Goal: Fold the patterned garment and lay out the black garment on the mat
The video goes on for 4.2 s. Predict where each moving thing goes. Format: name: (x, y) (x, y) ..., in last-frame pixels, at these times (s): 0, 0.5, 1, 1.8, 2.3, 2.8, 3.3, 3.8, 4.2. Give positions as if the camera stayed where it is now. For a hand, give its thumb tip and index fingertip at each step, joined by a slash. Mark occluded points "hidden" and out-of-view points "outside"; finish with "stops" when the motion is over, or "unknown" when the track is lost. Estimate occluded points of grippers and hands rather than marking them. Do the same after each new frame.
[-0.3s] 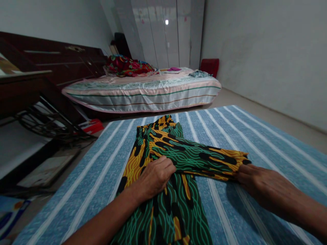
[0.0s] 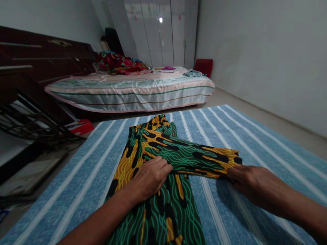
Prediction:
green, yellow and black patterned garment: (168, 178) (159, 167) (160, 168) (159, 169) (157, 174) (159, 179) (159, 179) (163, 174) (163, 172)
left hand: (165, 172)/(166, 176) (190, 175)/(187, 177) (194, 176)/(193, 180) (198, 178)/(196, 183) (195, 184)/(196, 186) (154, 168)/(155, 169) (147, 170)/(151, 172) (156, 168)/(157, 173) (156, 168)/(157, 175)
right hand: (238, 179)/(230, 183) (239, 175)/(242, 183) (240, 173)/(244, 182) (235, 177)/(226, 180) (240, 184)/(224, 184) (234, 182)/(225, 187) unknown

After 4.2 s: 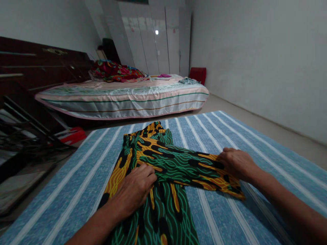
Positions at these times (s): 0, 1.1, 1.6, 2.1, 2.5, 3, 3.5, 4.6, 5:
left hand: (152, 179)/(153, 186) (153, 180)/(154, 185) (167, 146)/(171, 145) (168, 148)/(169, 150) (169, 147)/(171, 148) (169, 145)/(170, 147) (169, 146)/(170, 146) (169, 150)/(159, 143) (161, 147)/(156, 146)
right hand: (223, 158)/(224, 164) (224, 152)/(225, 157) (223, 153)/(224, 158) (224, 154)/(225, 158) (223, 154)/(224, 158) (223, 154)/(224, 158) (224, 153)/(225, 158) (222, 151)/(225, 153) (222, 158)/(226, 160)

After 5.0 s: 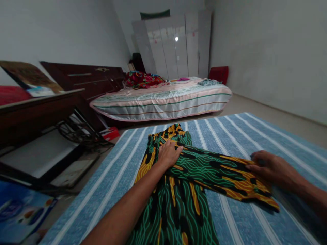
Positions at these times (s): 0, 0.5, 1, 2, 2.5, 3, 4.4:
green, yellow and black patterned garment: (177, 182) (177, 184) (165, 191) (174, 198) (172, 194) (173, 193) (169, 206)
left hand: (181, 147)/(176, 145) (168, 148)/(170, 149) (169, 148)/(171, 149) (169, 145)/(172, 144) (169, 143)/(171, 141) (169, 141)/(170, 140) (177, 162)/(176, 154)
right hand: (248, 164)/(254, 167) (250, 158)/(255, 167) (152, 244)/(167, 224) (193, 177)/(193, 181) (194, 181)/(194, 187) (196, 185)/(196, 189) (196, 194)/(200, 195)

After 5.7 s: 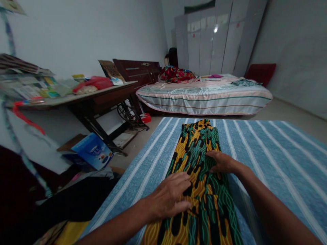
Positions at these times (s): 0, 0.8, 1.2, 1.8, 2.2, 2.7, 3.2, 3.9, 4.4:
green, yellow and black patterned garment: (197, 173) (194, 185) (194, 184) (194, 183) (196, 180) (195, 177) (193, 178) (194, 177) (195, 180)
left hand: (190, 207)/(193, 188) (170, 206)/(175, 198) (166, 195)/(171, 192) (165, 197)/(172, 193) (165, 198)/(174, 193) (180, 164)/(179, 166) (178, 160)/(179, 160) (193, 161)/(192, 155) (203, 165)/(198, 155)
right hand: (212, 171)/(204, 155) (198, 210)/(195, 210) (198, 209)/(196, 217) (200, 195)/(200, 201) (206, 188)/(207, 193) (204, 184)/(203, 184) (205, 183)/(205, 185) stops

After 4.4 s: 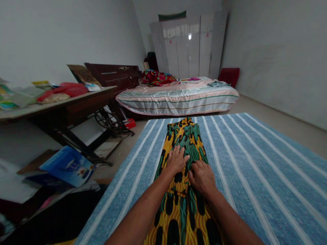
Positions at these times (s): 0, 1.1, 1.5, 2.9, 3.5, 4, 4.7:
left hand: (189, 157)/(184, 150) (189, 178)/(180, 164) (185, 183)/(175, 169) (178, 192)/(169, 176) (173, 200)/(165, 181) outside/(162, 240) outside
right hand: (190, 171)/(192, 172) (194, 169)/(192, 168) (194, 169)/(192, 168) (192, 224)/(188, 209) (193, 233)/(190, 214) outside outside

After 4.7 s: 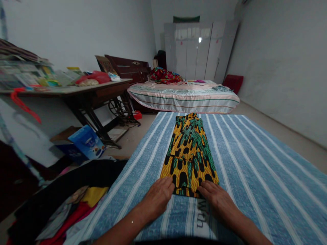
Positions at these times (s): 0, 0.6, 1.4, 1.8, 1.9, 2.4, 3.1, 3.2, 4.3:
green, yellow and black patterned garment: (189, 152) (189, 152) (190, 150) (190, 148) (190, 146) (190, 145) (187, 144) stops
left hand: (165, 194)/(176, 189) (169, 189)/(173, 190) (170, 182)/(172, 185) (171, 170)/(170, 176) (172, 160)/(171, 164) (175, 146)/(176, 148) (174, 143)/(172, 145) (174, 143)/(172, 144) (170, 151)/(169, 146)
right hand: (210, 197)/(197, 190) (209, 199)/(198, 190) (209, 196)/(199, 188) (214, 176)/(205, 180) (211, 163)/(205, 167) (204, 149)/(200, 149) (195, 148)/(194, 150) (199, 149)/(197, 149) (214, 149)/(213, 151)

